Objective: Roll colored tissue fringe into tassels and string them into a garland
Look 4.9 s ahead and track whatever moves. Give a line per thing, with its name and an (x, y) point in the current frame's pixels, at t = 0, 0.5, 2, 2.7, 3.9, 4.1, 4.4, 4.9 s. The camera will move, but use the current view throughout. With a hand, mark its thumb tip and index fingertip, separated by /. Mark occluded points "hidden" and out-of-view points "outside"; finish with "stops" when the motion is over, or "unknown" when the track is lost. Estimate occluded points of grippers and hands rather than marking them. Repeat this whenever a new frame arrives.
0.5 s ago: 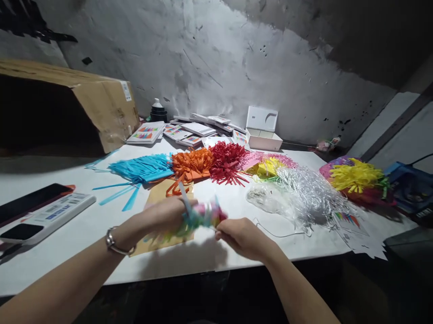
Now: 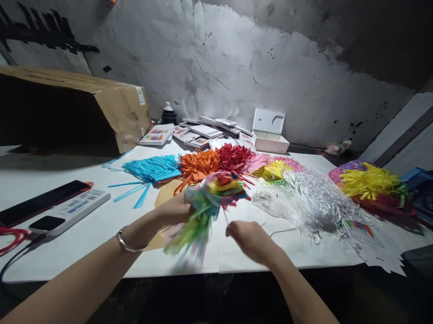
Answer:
multicolored tissue tassel bundle: (203, 207) (211, 269) (222, 256) (223, 259) (191, 192) stops
flat tassel bunting packaging box: (362, 234) (362, 234) (362, 234) (362, 234) (362, 234) (362, 234) (352, 223) (428, 281)
left hand: (208, 221)/(213, 213) (197, 250)/(208, 242) (230, 254)/(234, 237) (229, 254)/(236, 245) unknown
right hand: (230, 228)/(228, 236) (231, 224)/(229, 234) (238, 231)/(231, 228) (241, 232)/(239, 226) (331, 249)/(333, 243) (353, 244)/(364, 241) (351, 239)/(352, 241) outside

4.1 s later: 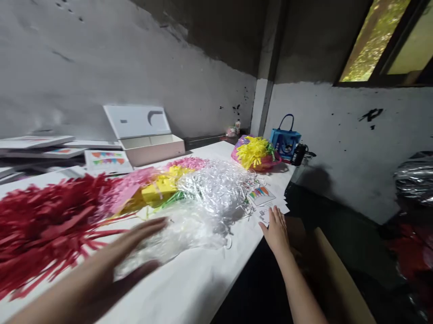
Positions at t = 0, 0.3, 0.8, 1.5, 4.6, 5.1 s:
flat tassel bunting packaging box: (263, 199) (257, 198) (301, 236) hidden hidden hidden
left hand: (160, 254)/(165, 226) (261, 225)/(269, 214) (277, 237)/(293, 233) unknown
right hand: (262, 220)/(267, 211) (260, 216)/(261, 217) (314, 241)/(336, 224) outside unknown

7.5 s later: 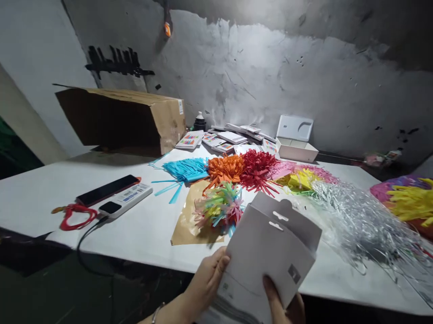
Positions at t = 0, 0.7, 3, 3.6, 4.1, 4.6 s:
flat tassel bunting packaging box: (260, 265) (248, 293) hidden hidden (242, 289) (245, 289)
left hand: (230, 255)/(240, 254) (228, 247)/(230, 235) unknown
right hand: (263, 277)/(265, 276) (282, 280)/(294, 274) unknown

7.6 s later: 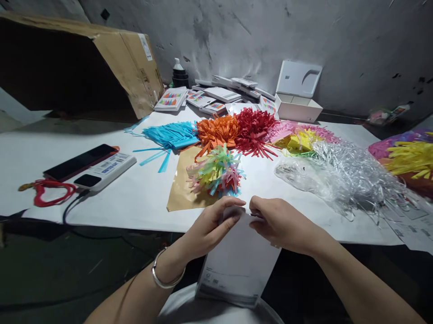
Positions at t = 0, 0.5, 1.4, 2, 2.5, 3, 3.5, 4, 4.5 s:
multicolored tissue tassel bundle: (216, 172) (216, 172) (216, 172) (216, 172) (237, 155) stops
flat tassel bunting packaging box: (238, 254) (237, 253) (241, 252) (226, 214) stops
tan sticker backing sheet: (187, 182) (187, 182) (187, 182) (187, 182) (174, 198) (170, 215) (166, 209) (164, 204) (159, 208)
left hand: (237, 215)/(245, 204) (231, 200)/(235, 206) (230, 197)/(241, 197) (181, 198)/(183, 187) (159, 226)/(167, 216) (181, 174)/(172, 165) (176, 174)/(176, 164) (172, 173)/(174, 165) (171, 178)/(175, 166)
right hand: (257, 222)/(253, 218) (265, 217)/(270, 233) (281, 218)/(272, 211) (257, 172)/(259, 163) (221, 168)/(221, 172) (205, 205)/(198, 191) (200, 174)/(200, 161) (194, 172)/(193, 171) (182, 178)/(175, 182)

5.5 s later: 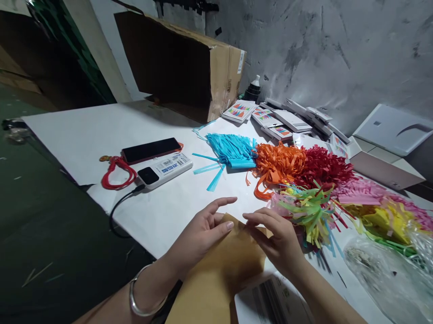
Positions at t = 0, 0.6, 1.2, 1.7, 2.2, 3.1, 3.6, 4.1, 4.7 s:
flat tassel bunting packaging box: (274, 304) (274, 304) (274, 304) (274, 304) outside outside outside outside outside
tan sticker backing sheet: (216, 274) (216, 274) (217, 274) (217, 255) (225, 250) stops
small clear round sticker: hidden (237, 231) (239, 233) (268, 239) outside outside outside outside outside
left hand: (238, 223)/(236, 200) (237, 222)/(236, 202) (238, 221)/(235, 203) (223, 192)/(219, 178) (296, 303)/(297, 265) outside outside outside outside
right hand: (249, 228)/(240, 223) (249, 226)/(237, 233) (249, 226)/(243, 232) (283, 240)/(280, 245) outside outside outside outside outside

